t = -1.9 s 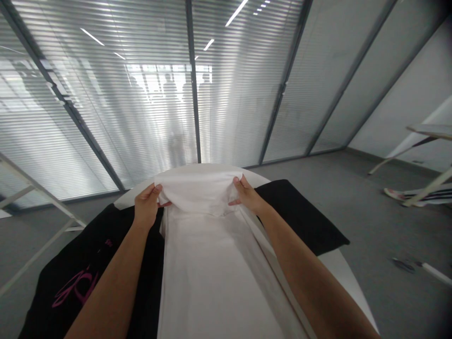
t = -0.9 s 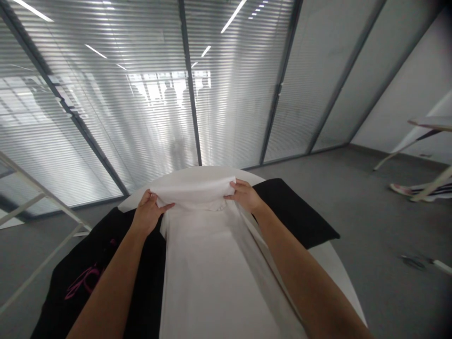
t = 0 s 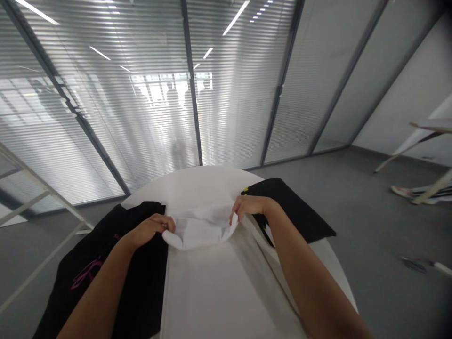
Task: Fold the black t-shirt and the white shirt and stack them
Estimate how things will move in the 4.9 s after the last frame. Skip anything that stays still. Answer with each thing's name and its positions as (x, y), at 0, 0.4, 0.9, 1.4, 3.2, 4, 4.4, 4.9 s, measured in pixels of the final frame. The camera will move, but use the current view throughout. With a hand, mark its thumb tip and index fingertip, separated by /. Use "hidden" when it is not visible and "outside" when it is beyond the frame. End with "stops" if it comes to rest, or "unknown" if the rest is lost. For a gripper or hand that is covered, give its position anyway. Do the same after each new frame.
white shirt: (213, 268) (213, 269) (214, 280) (214, 280) (218, 291) (219, 289) (215, 262) (214, 250)
left hand: (167, 232)/(169, 238) (185, 223)/(189, 221) (192, 236)/(193, 221) (180, 231)/(176, 218) (175, 227)/(167, 210) (169, 225)/(170, 222) (170, 206)/(168, 202) (169, 215)/(169, 208)
right hand: (238, 221)/(232, 224) (245, 220)/(234, 223) (215, 236)/(212, 219) (223, 225)/(232, 209) (233, 212)/(233, 207) (242, 210)/(240, 202) (249, 205)/(248, 197) (250, 206)/(247, 197)

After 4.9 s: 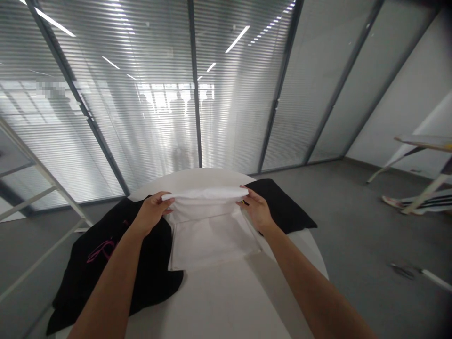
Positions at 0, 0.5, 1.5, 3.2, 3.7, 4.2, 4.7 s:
white shirt: (212, 229) (212, 233) (209, 242) (221, 266) (216, 263) (232, 250) (286, 195)
left hand: (176, 199)/(175, 197) (171, 219)/(174, 215) (205, 233)/(202, 217) (182, 220)/(185, 222) (178, 220)/(184, 221) (177, 224)/(181, 222) (176, 225)/(181, 222)
right hand: (243, 196)/(241, 189) (248, 208)/(245, 203) (215, 226)/(215, 213) (228, 233)/(235, 237) (197, 227)/(204, 226) (222, 207)/(222, 210) (278, 161)/(278, 165)

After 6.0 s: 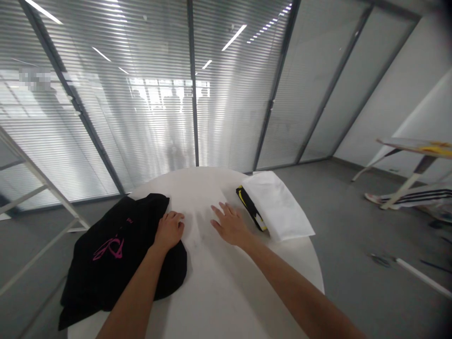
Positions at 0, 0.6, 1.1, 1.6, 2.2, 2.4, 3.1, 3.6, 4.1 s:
black t-shirt with pink print: (119, 254) (119, 254) (130, 257) (123, 256) (148, 246) (152, 250) (174, 253) (173, 254) (178, 253)
left hand: (180, 223)/(184, 219) (181, 219)/(186, 216) (149, 230)/(145, 227) (179, 232)/(183, 230) (216, 216)/(223, 213) (170, 218)/(174, 212) (178, 212)/(181, 214) (142, 213)/(142, 206) (136, 228)/(134, 217)
right hand: (215, 220)/(214, 206) (216, 225)/(216, 214) (217, 225)/(216, 214) (216, 225)/(216, 215) (227, 213)/(221, 211) (223, 213)/(215, 212) (247, 195)/(247, 188) (228, 240)/(207, 223) (242, 235)/(229, 237)

